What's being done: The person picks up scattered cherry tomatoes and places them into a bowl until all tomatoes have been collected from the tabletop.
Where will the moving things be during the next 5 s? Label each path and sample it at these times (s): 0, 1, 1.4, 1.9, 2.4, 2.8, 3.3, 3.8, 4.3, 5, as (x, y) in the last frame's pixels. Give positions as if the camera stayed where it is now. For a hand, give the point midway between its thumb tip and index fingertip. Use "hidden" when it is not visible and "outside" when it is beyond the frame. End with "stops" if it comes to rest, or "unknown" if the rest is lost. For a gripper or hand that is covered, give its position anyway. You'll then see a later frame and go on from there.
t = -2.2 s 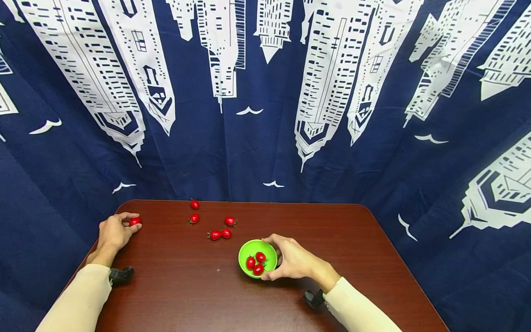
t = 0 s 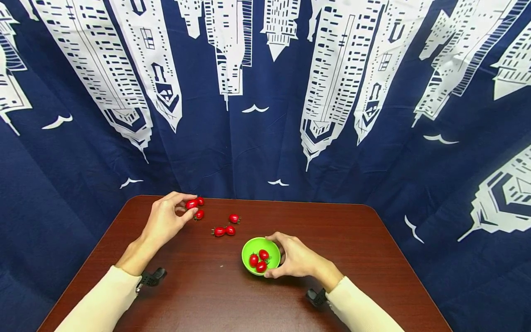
red cherry tomato: (192, 205) (223, 221) (234, 228) (245, 235) (254, 238) (257, 238) (255, 249) stops
left hand: (202, 205) (234, 222) (245, 230) (256, 236) (264, 239) (267, 239) (266, 239) (254, 238) (242, 235) (228, 233)

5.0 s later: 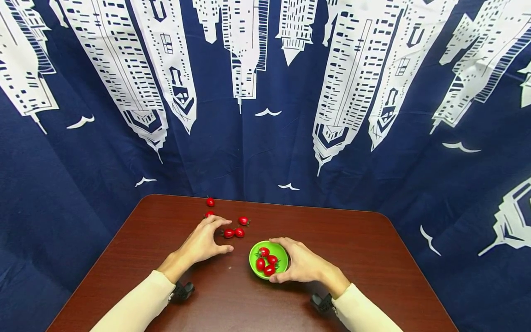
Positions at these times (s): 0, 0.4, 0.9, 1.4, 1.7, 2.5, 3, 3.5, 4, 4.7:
red cherry tomato: (228, 233) (228, 233) (228, 233) (229, 232) (229, 233) (229, 235) (237, 233) (246, 237) (258, 242) (268, 249)
left hand: (237, 235) (239, 233) (237, 233) (236, 235) (235, 235) (236, 235) (244, 235) (254, 239) (266, 246) (276, 250)

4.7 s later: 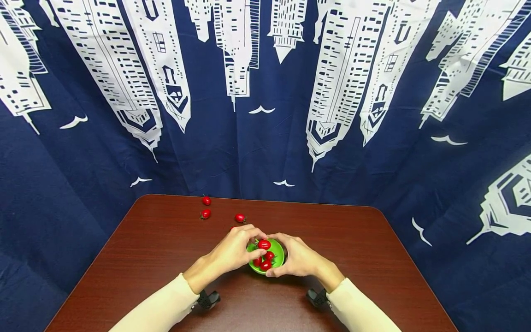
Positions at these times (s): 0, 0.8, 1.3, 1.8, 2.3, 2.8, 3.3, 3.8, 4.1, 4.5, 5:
red cherry tomato: (264, 244) (265, 257) stops
red cherry tomato: (235, 231) (235, 231) (235, 231) (235, 231) (235, 231) (232, 233) (233, 233) (235, 232) (237, 231) (241, 232) (247, 238)
left hand: (272, 246) (262, 233) (251, 229) (245, 231) (244, 233) (242, 235) (241, 235) (243, 233) (246, 233) (251, 235) (255, 241)

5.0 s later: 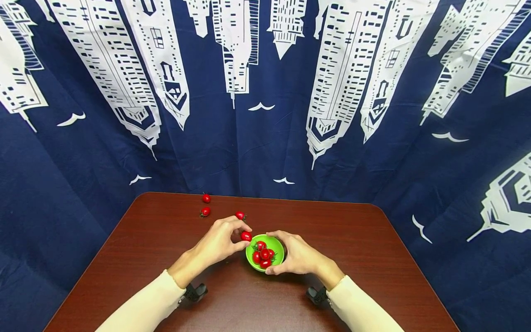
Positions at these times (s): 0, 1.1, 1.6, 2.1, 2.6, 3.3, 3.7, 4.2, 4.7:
red cherry tomato: (246, 236) (256, 254) (256, 262) stops
left hand: (255, 239) (266, 250) (266, 247) (260, 238) (245, 224) (222, 211) (218, 211) stops

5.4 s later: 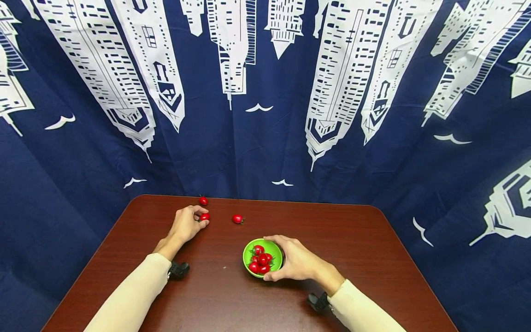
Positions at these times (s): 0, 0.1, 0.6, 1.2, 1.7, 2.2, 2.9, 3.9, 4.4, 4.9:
red cherry tomato: (204, 217) (205, 217) (211, 215) (226, 219) (242, 225) (256, 232) (264, 237) (268, 248) stops
left hand: (214, 217) (214, 217) (221, 216) (236, 220) (251, 228) (263, 235) (272, 239) (260, 227) (253, 220) (246, 218)

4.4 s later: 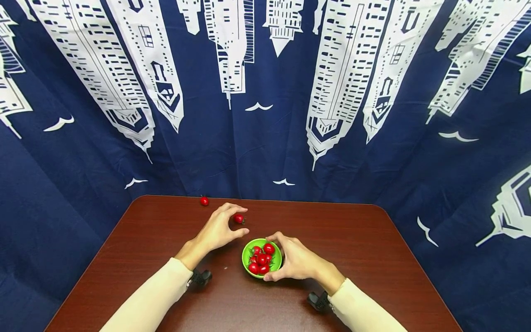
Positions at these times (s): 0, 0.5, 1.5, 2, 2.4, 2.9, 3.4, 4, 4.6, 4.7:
red cherry tomato: (238, 219) (238, 219) (239, 222) (239, 221) (239, 221) (239, 222) (241, 225) (246, 231) (253, 241) (255, 243)
left hand: (253, 221) (247, 219) (247, 222) (247, 222) (248, 222) (248, 224) (251, 226) (255, 232) (262, 243) (263, 244)

